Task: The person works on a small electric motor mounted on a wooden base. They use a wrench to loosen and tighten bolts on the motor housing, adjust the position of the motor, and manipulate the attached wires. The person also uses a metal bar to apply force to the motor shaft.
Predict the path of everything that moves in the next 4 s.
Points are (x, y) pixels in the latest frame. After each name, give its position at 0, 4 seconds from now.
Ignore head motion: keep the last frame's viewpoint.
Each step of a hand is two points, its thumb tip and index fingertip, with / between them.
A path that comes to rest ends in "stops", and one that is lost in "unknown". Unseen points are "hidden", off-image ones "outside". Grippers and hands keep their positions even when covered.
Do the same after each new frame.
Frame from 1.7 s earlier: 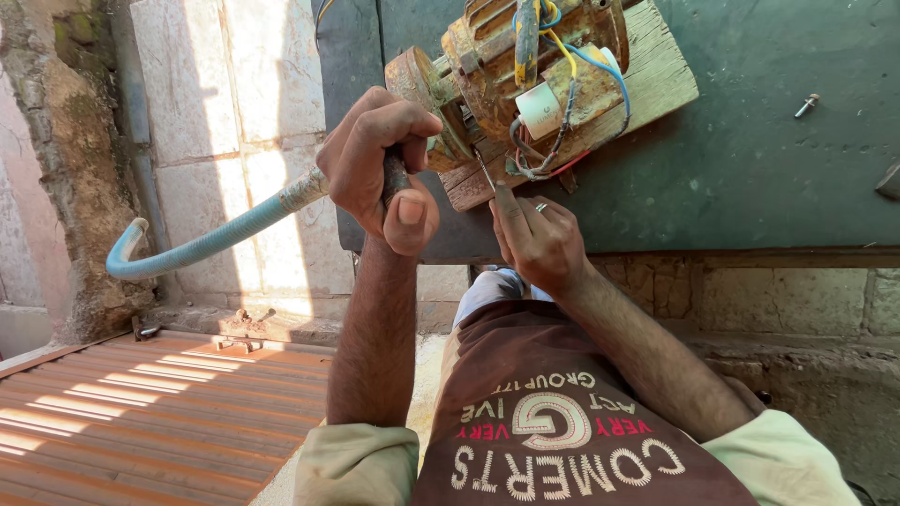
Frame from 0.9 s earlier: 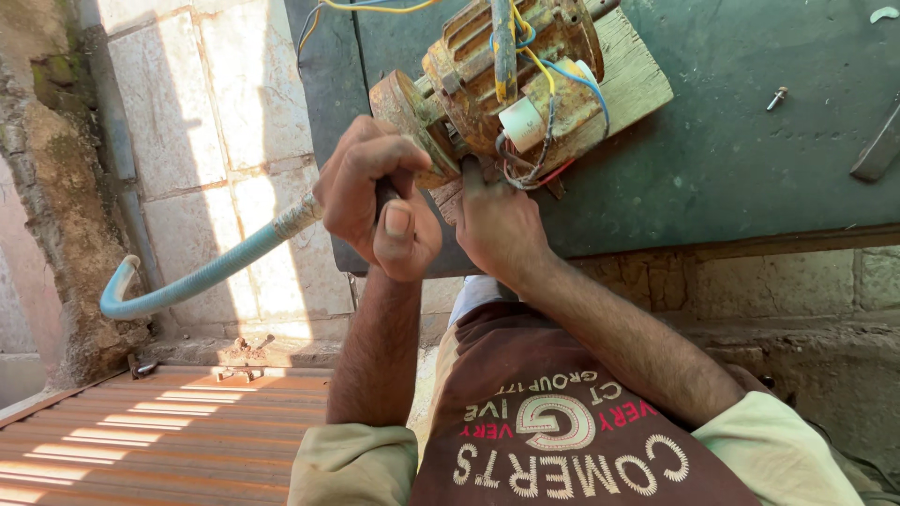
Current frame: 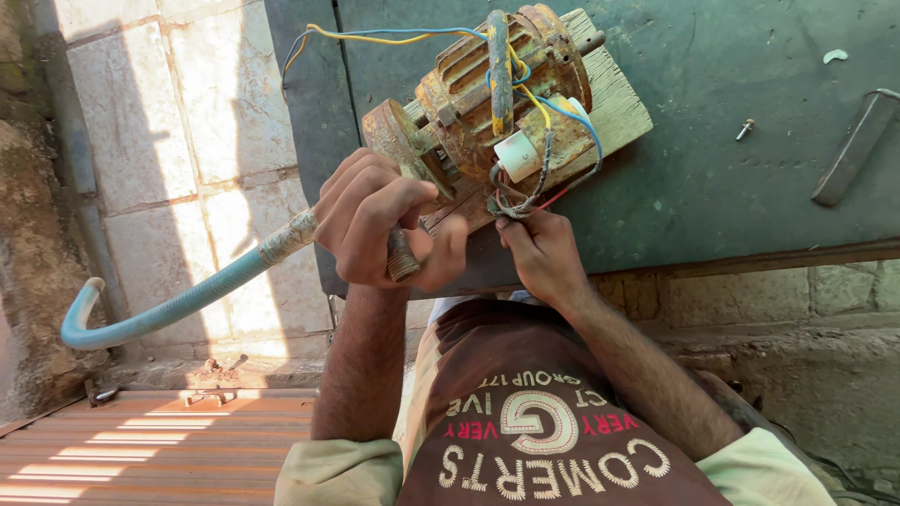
rusty pump motor on wooden base: (495, 98) (404, 85)
left hand: (450, 207)/(424, 190) (266, 135)/(256, 129)
right hand: (504, 219)/(505, 235) (402, 212)/(406, 193)

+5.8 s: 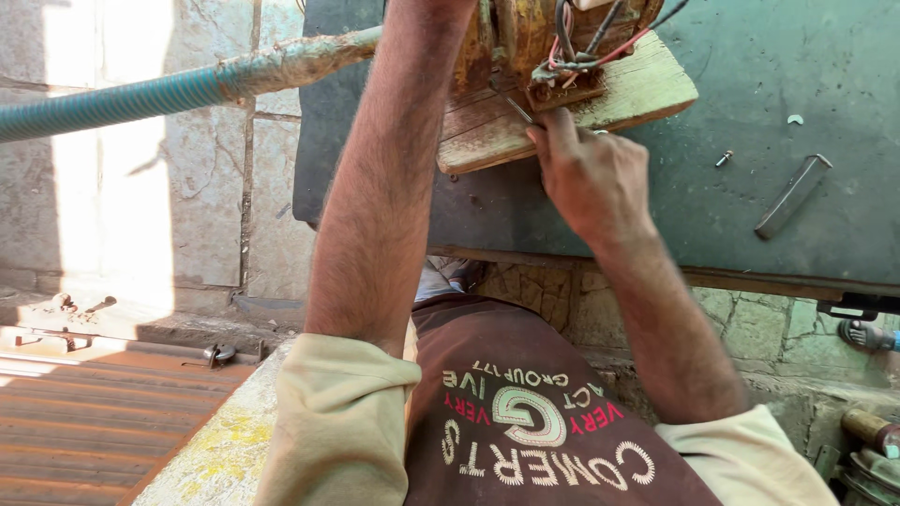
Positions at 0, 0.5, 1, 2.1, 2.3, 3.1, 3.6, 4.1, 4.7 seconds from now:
rusty pump motor on wooden base: hidden hidden hidden (607, 42) (610, 42) (621, 58) (645, 50) (631, 53) (632, 40)
small open-ended wrench: (517, 108) (525, 131) (505, 138) (694, 174) (668, 185) (668, 185) (664, 183) (659, 194) hidden
right hand: (532, 138)/(553, 125) (530, 156)/(543, 152) (515, 174)/(522, 164) (701, 193)/(692, 188) (699, 191)/(704, 184) (725, 184)/(734, 176) (659, 209)/(676, 212) (660, 216)/(672, 219) (691, 57)/(699, 31)

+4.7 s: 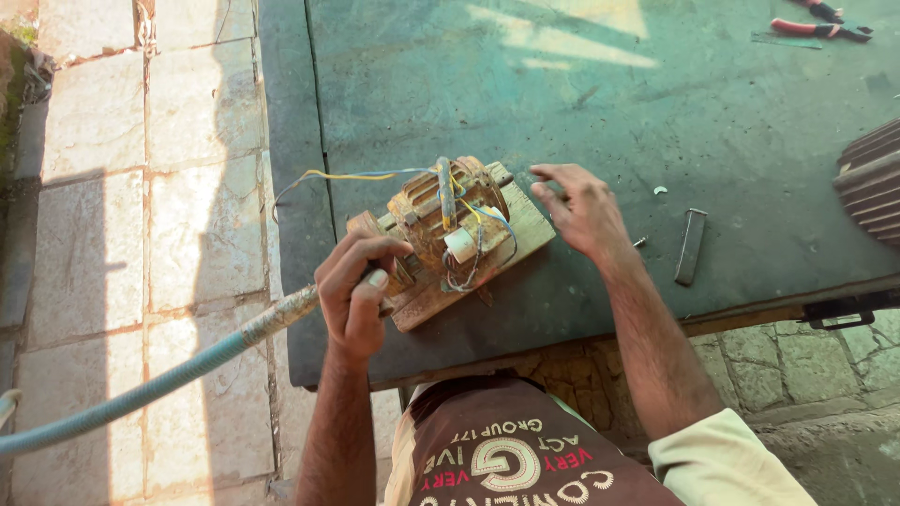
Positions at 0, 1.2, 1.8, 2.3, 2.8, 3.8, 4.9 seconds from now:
rusty pump motor on wooden base: (444, 214) (447, 212) (460, 228) (490, 258) (482, 262) (484, 231) (460, 239)
left hand: (376, 283)/(398, 249) (373, 223)/(362, 237) (413, 320)/(402, 294) (452, 394)/(383, 352) (443, 376)/(388, 353) (423, 340)/(369, 310) (396, 326)/(366, 299)
right hand: (535, 192)/(537, 175) (477, 176)/(493, 186) (497, 185)/(505, 197) (524, 224)/(525, 225) (532, 166)/(538, 166) (517, 113)/(510, 123) (434, 368)/(414, 351)

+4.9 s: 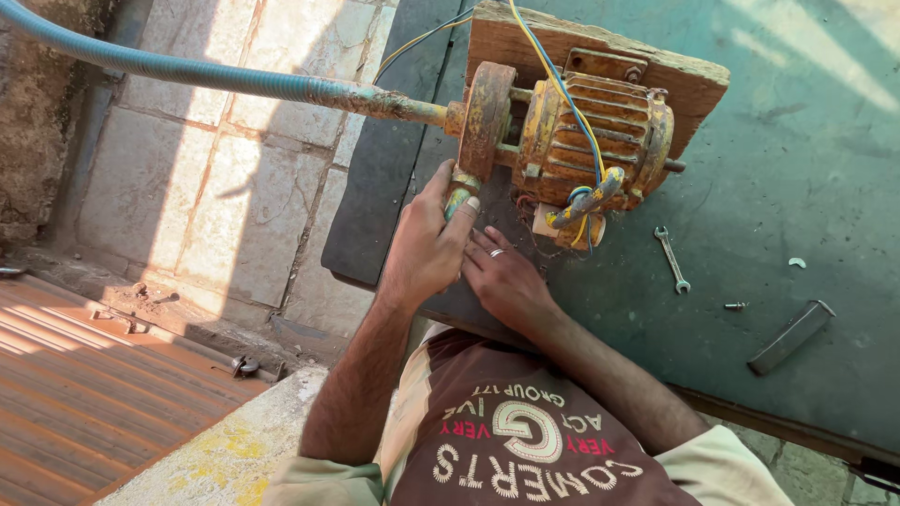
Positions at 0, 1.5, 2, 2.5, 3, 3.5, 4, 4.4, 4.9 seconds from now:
rusty pump motor on wooden base: (591, 138) (591, 155) (587, 153) (586, 152) (574, 144) (616, 153) stops
small open-ended wrench: (672, 260) (672, 260) (672, 260) (672, 260) (672, 260) (693, 226) (676, 233) (675, 237) (665, 232)
yellow and blue power wires: (541, 56) (541, 56) (541, 56) (541, 56) (541, 56) (541, 56) (596, 79) (827, 262) outside
left hand: (472, 197)/(453, 156) (477, 221)/(459, 171) (478, 217)/(458, 168) (481, 217)/(456, 171) (465, 209)/(445, 165) (475, 218)/(451, 173) (586, 80)/(570, 42) (762, 347)/(771, 309) (789, 337)/(793, 306)
right hand: (473, 275)/(461, 249) (609, 262)/(594, 242) (627, 244)/(633, 229) (748, 229)/(760, 224) (754, 279)/(767, 270) (699, 250)/(717, 249) (698, 257)/(712, 261) stops

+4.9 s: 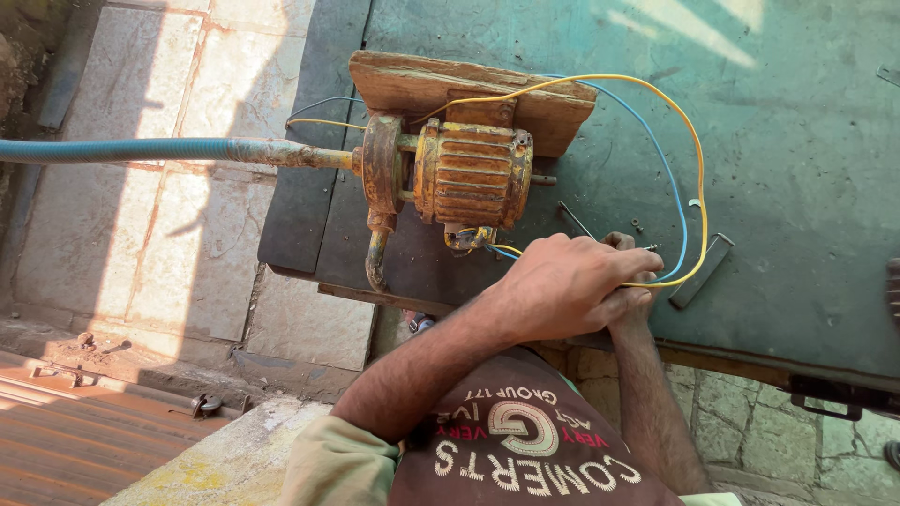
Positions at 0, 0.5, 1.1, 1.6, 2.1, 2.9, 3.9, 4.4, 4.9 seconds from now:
rusty pump motor on wooden base: (470, 171) (470, 171) (470, 171) (470, 171) (470, 171) (470, 171) (440, 161) (432, 154) (464, 148)
small open-ended wrench: (577, 222) (718, 148) (807, 140) hidden hidden (785, 182) (361, 57) (344, 37) (336, 49)
yellow and blue power wires: (692, 211) (665, 178) (629, 127) (586, 247) (612, 75) (651, 117) stops
left hand: (637, 303)/(640, 276) (604, 313)/(611, 295) outside (378, 32)/(339, 25) (498, 262)/(468, 237) (776, 303)/(795, 277) (399, 142)/(349, 59) (378, 143)/(348, 60) (385, 132)/(379, 61)
right hand: (597, 247)/(613, 242) (720, 198)/(695, 197) (800, 208)/(764, 201) unknown

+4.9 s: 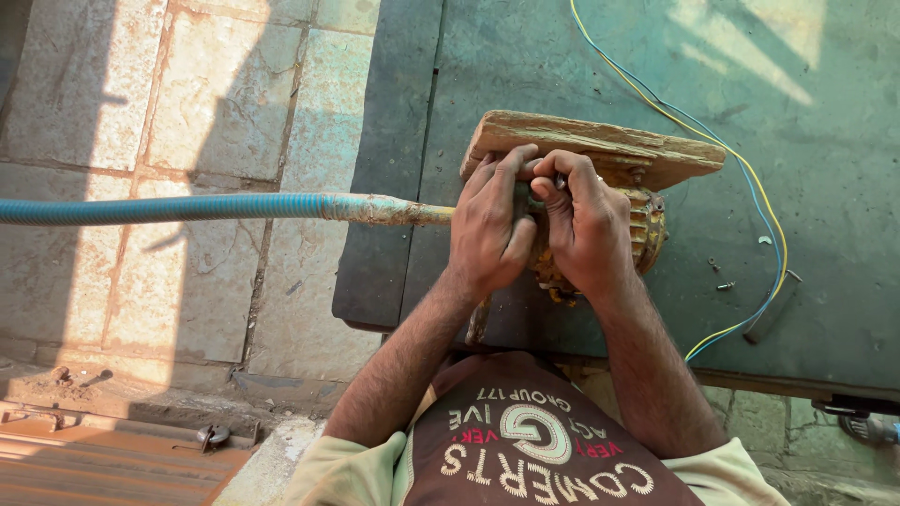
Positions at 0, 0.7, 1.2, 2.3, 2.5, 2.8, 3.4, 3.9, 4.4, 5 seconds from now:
rusty pump motor on wooden base: (598, 232) (605, 227) (611, 223) (614, 228) (618, 225) (614, 213) (602, 233) (591, 241) (579, 238) (565, 235)
small open-ended wrench: (558, 181) (535, 199) (534, 198) hidden hidden (550, 226) (492, 205) (472, 196) (453, 193) (438, 188)
flat dark metal bar: (772, 306) (772, 306) (772, 306) (772, 306) (772, 306) (772, 306) (762, 302) (764, 305) (819, 362) (790, 372)
left hand: (522, 217)/(525, 146) (524, 214)/(528, 136) (512, 202)/(527, 155) (530, 196)/(528, 135) (526, 201)/(537, 141) (542, 211)/(552, 188) (522, 202)/(513, 205) (495, 198)/(497, 206) (481, 202)/(486, 203) (466, 198)/(473, 201)
right hand: (535, 178)/(543, 165) (549, 181)/(541, 172) (548, 186)/(545, 177) (540, 183)/(543, 171) (566, 189)/(564, 170) (572, 245)/(581, 208) (759, 307)/(786, 308) (753, 310)/(776, 302) (804, 368)/(863, 346) (796, 383)/(814, 374)

